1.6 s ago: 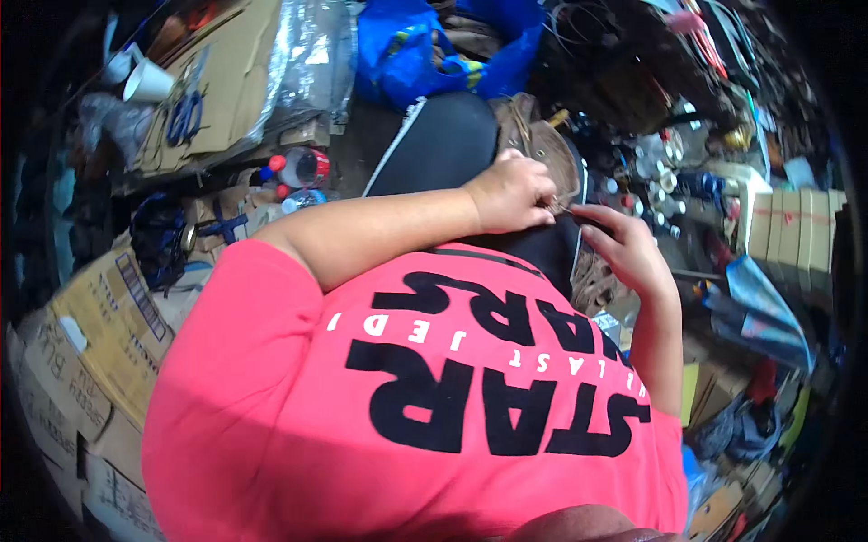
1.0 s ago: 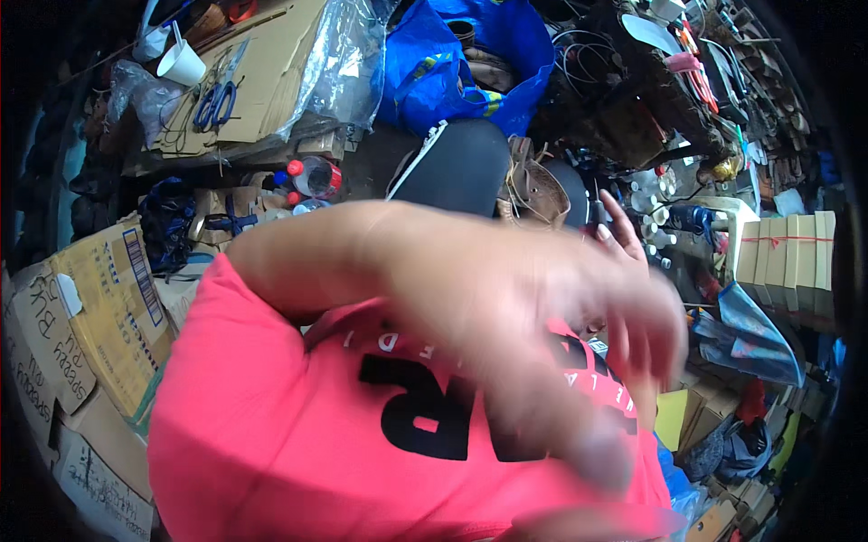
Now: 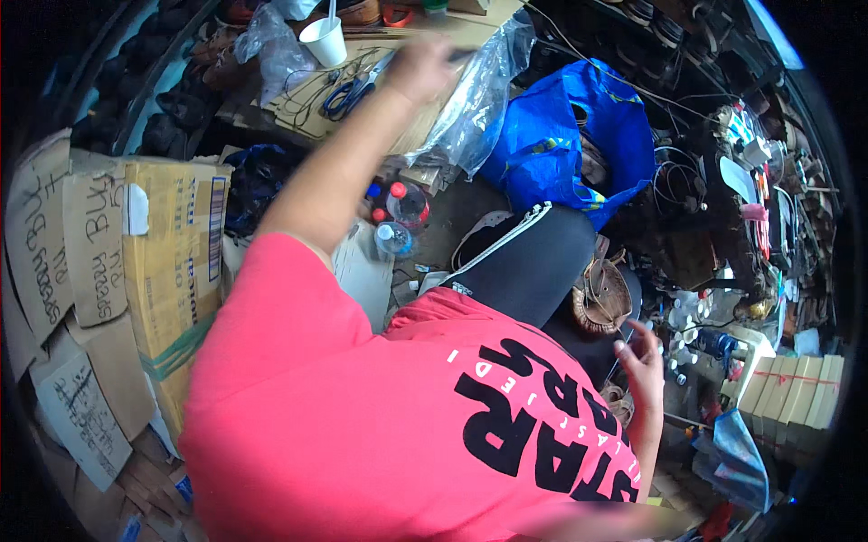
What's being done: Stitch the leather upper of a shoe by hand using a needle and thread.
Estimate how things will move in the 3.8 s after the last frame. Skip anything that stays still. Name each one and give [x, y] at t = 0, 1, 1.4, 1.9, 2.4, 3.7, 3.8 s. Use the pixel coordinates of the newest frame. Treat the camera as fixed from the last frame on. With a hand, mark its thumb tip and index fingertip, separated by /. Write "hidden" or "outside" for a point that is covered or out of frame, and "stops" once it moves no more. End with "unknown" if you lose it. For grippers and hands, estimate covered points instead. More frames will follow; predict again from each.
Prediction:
brown leather shoe upper: [602, 294] [609, 290] [608, 294] [626, 320] [631, 323] [616, 311] [617, 310]
long tan thread: [637, 89] [662, 422] [644, 447] [608, 271] [620, 290] [608, 319] [607, 319]
left hand: [450, 65]/[457, 53] [579, 318]/[604, 303] [574, 318]/[596, 310] [593, 354]/[609, 350] [594, 375]/[600, 371] [606, 316]/[611, 309] [609, 310]/[612, 303]
right hand: [616, 344]/[630, 323] outside/[713, 539] unknown

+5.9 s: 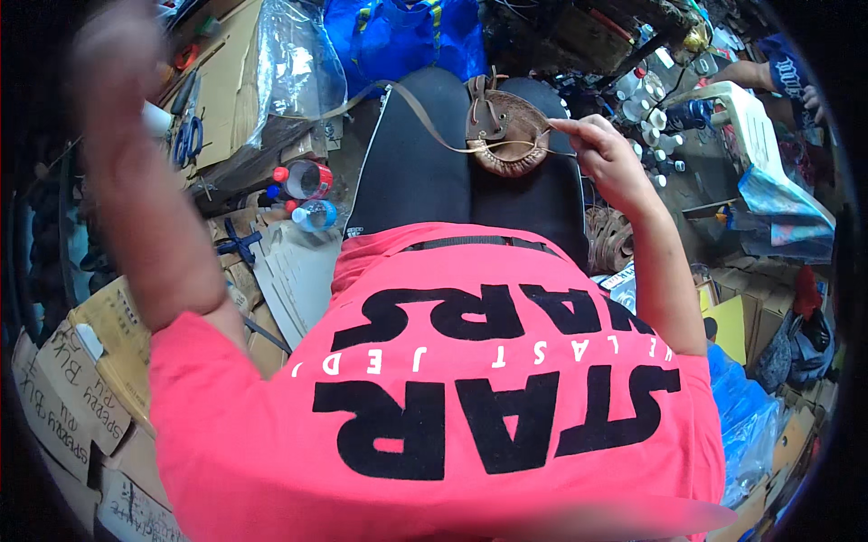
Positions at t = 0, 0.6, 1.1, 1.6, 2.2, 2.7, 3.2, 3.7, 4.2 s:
brown leather shoe upper: [506, 130] [511, 147] [509, 146] [509, 147] [510, 150] [514, 145] [514, 136] stops
long tan thread: [454, 148] [496, 138] [490, 139] [495, 134] [497, 137] [511, 142] [408, 107] [398, 106] [409, 105]
metal sewing needle: [556, 129] [554, 151] [551, 147] [553, 147] [558, 152] hidden hidden hidden hidden
left hand: outside [540, 132]/[542, 130] [530, 135]/[544, 135] [535, 142]/[547, 138] [529, 147]/[545, 142] [511, 125]/[539, 121] [493, 138]/[503, 132] [506, 146]/[519, 142] [515, 148]/[527, 142]
right hand: [571, 142]/[555, 128] [571, 154]/[565, 148] [562, 159]/[559, 148] [571, 160]/[557, 147] [574, 159]/[555, 149] [559, 164]/[549, 150] [562, 173]/[547, 156] [563, 158]/[545, 150] [559, 170]/[543, 153]

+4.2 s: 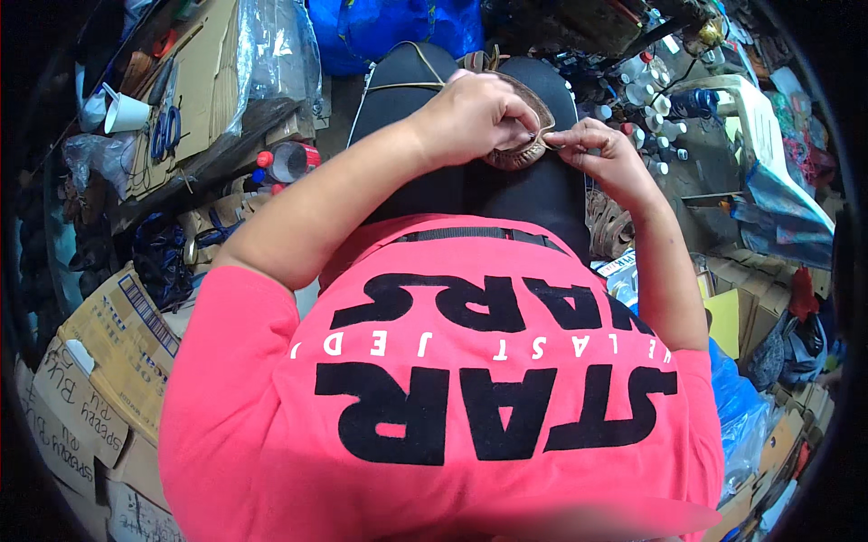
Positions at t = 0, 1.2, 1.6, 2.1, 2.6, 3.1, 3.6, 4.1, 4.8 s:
long tan thread: [400, 85] [408, 72] [410, 69] [418, 75] [415, 75] [467, 101] [473, 106] [447, 99] [509, 126]
metal sewing needle: hidden [547, 134] [561, 134] [578, 135] hidden hidden hidden hidden hidden
left hand: [516, 134]/[529, 128] [507, 132]/[514, 120] [519, 130]/[526, 123] [521, 131]/[522, 127] [520, 135]/[531, 128] [355, 77]/[360, 80] [354, 112]/[354, 101] [252, 50]/[255, 27] [540, 125]/[544, 121]
right hand: [563, 158]/[546, 139] [553, 151]/[545, 128] [549, 142]/[548, 137] [590, 160]/[590, 160] [584, 140]/[582, 136] [639, 151]/[637, 153] [622, 185]/[615, 182] [667, 229]/[667, 222] [558, 143]/[557, 133]

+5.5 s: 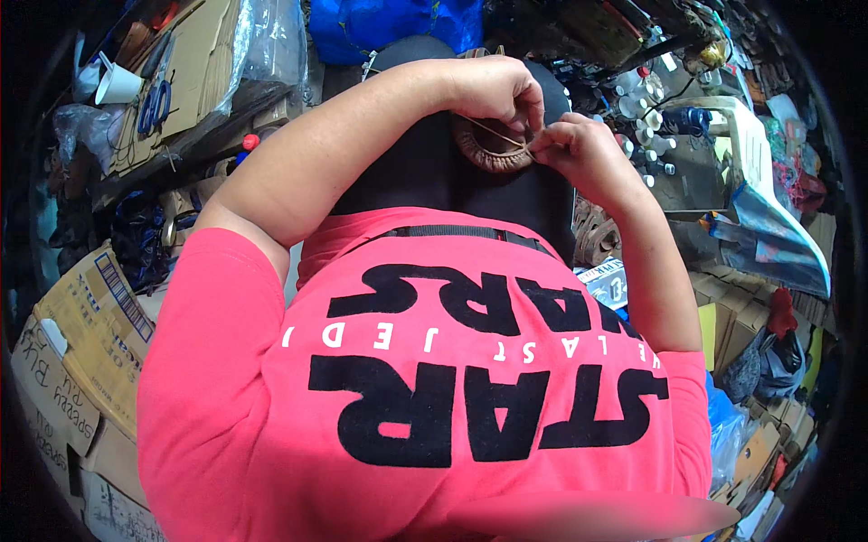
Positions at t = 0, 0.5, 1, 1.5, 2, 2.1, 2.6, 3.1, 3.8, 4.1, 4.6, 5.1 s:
brown leather shoe upper: [494, 135] [504, 116] [504, 116] [504, 116] [506, 135] stops
long tan thread: [494, 131] [506, 130] [570, 163] [509, 92] [546, 146] [552, 157] [557, 166] [556, 162] [535, 137] [534, 137] [534, 137] [558, 162]
metal sewing needle: hidden [580, 147] hidden hidden hidden hidden [554, 141] [547, 140] [544, 143] [546, 142] [544, 141] hidden
left hand: [514, 130]/[532, 129] [468, 137]/[466, 118] outside outside [542, 130]/[530, 114] [543, 131]/[529, 116] [528, 121]/[540, 123] [527, 123]/[540, 124] [523, 126]/[537, 128] [524, 126]/[537, 129] [523, 127]/[538, 129] [522, 133]/[538, 132]
right hand: [546, 157]/[539, 148] [623, 164]/[611, 156] [626, 222]/[623, 221] [672, 217]/[665, 208] [556, 156]/[580, 165] [565, 169]/[591, 180] [577, 160]/[565, 146] [573, 161]/[562, 143] [565, 165]/[552, 145] [564, 157]/[553, 142] stops

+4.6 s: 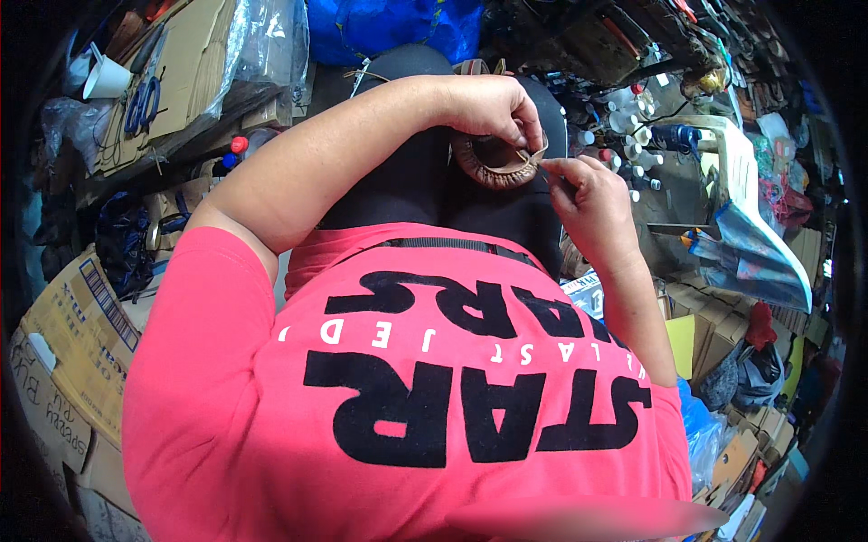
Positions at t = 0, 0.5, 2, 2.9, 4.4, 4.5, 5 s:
long tan thread: [529, 159] [551, 183] [547, 182] [526, 156] [504, 146] [385, 102] [382, 100]
metal sewing needle: hidden hidden hidden hidden [498, 142] [519, 154] hidden
left hand: [519, 147]/[533, 149] [518, 154]/[533, 153] [513, 156]/[530, 153] [514, 148]/[532, 144] [477, 143]/[488, 137] [493, 146]/[504, 141] [486, 144]/[502, 146]

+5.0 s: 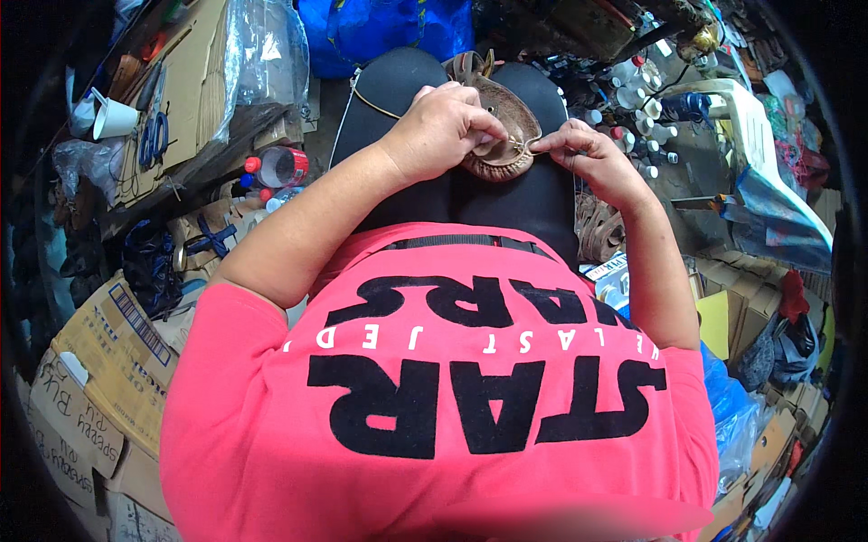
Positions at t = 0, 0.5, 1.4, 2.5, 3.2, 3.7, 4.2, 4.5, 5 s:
brown leather shoe upper: [500, 130] [502, 129] [504, 131] [499, 127] [500, 125] [505, 127] [504, 128] [507, 128] [518, 147]
long tan thread: [377, 106] [375, 106] [388, 86] [380, 87] [380, 91] [392, 92] [391, 86] [399, 86] [534, 164]
metal sewing needle: hidden hidden hidden hidden hidden [539, 141] [548, 152] [554, 158] [563, 170]
left hand: [484, 135]/[500, 134] [482, 133]/[497, 135] [494, 136]/[505, 135] [476, 139]/[487, 139] [480, 147]/[491, 140] [512, 144]/[513, 136] [493, 145]/[504, 138] [511, 146]/[515, 138] [505, 149]/[509, 147]
right hand: [554, 159]/[535, 148] [555, 160]/[534, 147] [552, 160]/[534, 144] [546, 170]/[533, 147] [541, 169]/[532, 146] [536, 155]/[531, 142] [541, 163]/[534, 149] [534, 155]/[532, 145] [565, 179]/[569, 181]

